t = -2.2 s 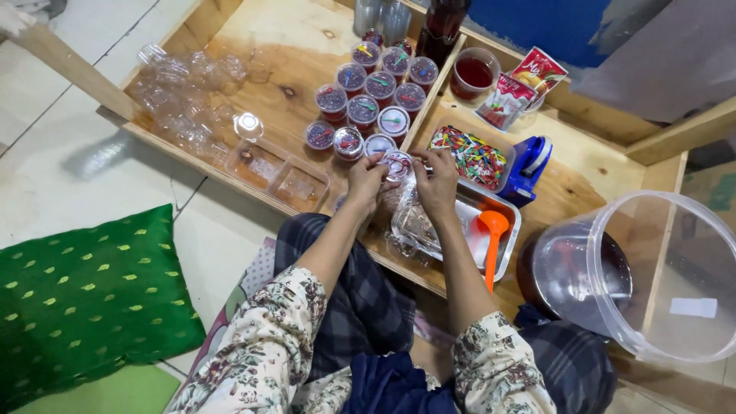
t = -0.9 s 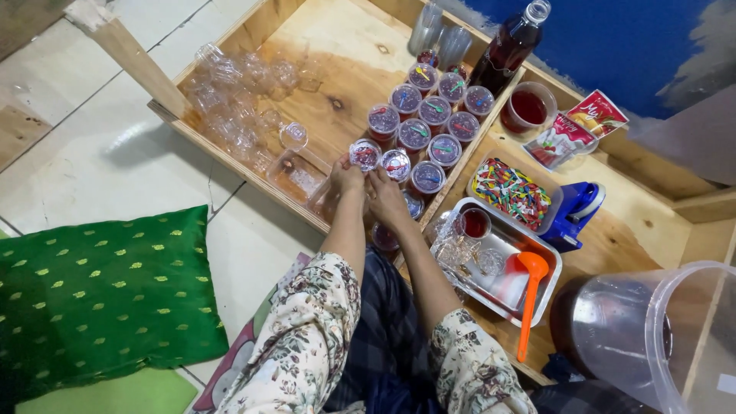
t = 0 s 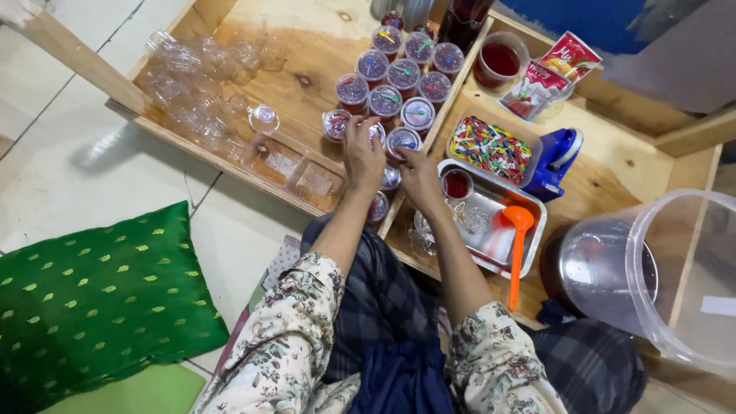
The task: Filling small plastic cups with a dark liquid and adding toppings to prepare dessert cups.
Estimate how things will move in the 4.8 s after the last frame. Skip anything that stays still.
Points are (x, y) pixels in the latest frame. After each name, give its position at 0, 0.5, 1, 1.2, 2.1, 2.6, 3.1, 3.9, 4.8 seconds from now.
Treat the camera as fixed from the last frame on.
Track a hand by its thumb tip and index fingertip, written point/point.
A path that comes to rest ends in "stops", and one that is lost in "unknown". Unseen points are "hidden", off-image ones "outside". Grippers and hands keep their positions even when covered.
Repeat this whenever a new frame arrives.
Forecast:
orange plastic ladle: (519, 238) (519, 238) (520, 238) (528, 232) (618, 279) (626, 265) (611, 246) (614, 236) (622, 257)
small clear plastic cup: hidden hidden (445, 219) (465, 206) (509, 233) (546, 234) (555, 244) (550, 235) (549, 236)
left hand: (378, 138)/(381, 119) (437, 213)/(433, 181) (436, 212)/(436, 182) (470, 229)/(460, 185) (522, 258)/(494, 216) (559, 265)/(534, 224) (576, 262)/(549, 217) (566, 259)/(542, 213) (567, 256)/(544, 220)
right hand: (401, 168)/(394, 148) (500, 246)/(494, 230) (506, 282)/(518, 256) (530, 278)/(539, 257) (637, 296)/(623, 280) (647, 271)/(648, 265) (640, 262)/(631, 253) (643, 253)/(641, 252) (648, 266)/(645, 268)

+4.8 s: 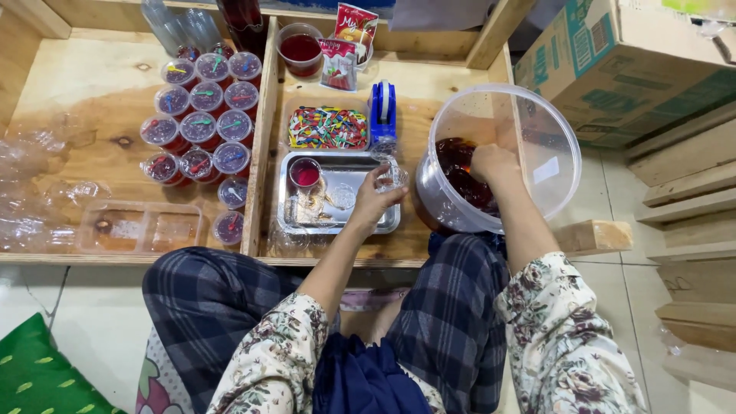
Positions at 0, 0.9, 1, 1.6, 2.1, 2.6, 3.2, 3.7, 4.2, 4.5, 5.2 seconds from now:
orange plastic ladle: (469, 168) (474, 187) (471, 192) (460, 170) (477, 183) (456, 172) (462, 165) (459, 160) (477, 155) (483, 150) (400, 162)
small clear plastic cup: (390, 178) (393, 174) (395, 171) (394, 173) (395, 169) (396, 169) (395, 165) (396, 165) (396, 162) (396, 167) (374, 168)
left hand: (407, 189)/(384, 167) (411, 191)/(388, 168) (411, 191)/(387, 168) (412, 191)/(389, 168) (413, 189)/(389, 168) (414, 188)/(390, 168) (413, 187)/(388, 166) (413, 188)/(389, 167) (415, 186)/(394, 162) (410, 185)/(398, 159) (391, 182)/(377, 154)
right hand: (482, 167)/(484, 169) (484, 170)/(486, 177) (476, 178)/(480, 184) (473, 174)/(476, 173) (497, 174)/(498, 181) (467, 173)/(465, 171) (475, 171)/(479, 166) (486, 166)/(486, 164) (525, 163)/(521, 163) (547, 165)/(545, 166) (457, 190)/(451, 174)

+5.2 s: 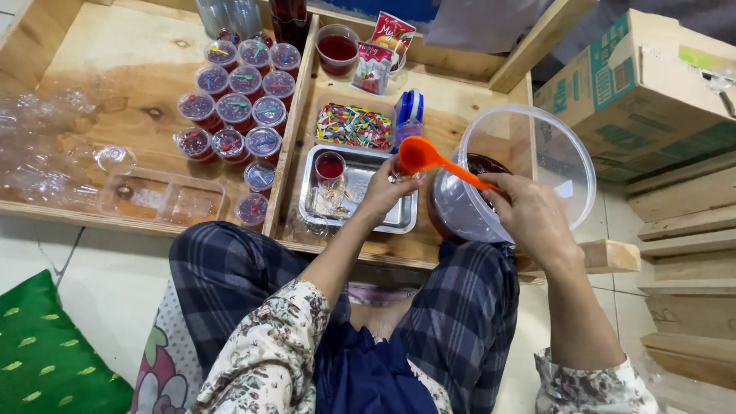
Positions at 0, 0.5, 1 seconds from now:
orange plastic ladle: (438, 162) (489, 161) (483, 185)
right hand: (490, 194)/(485, 179) (542, 203)/(542, 188) (507, 194)/(507, 193)

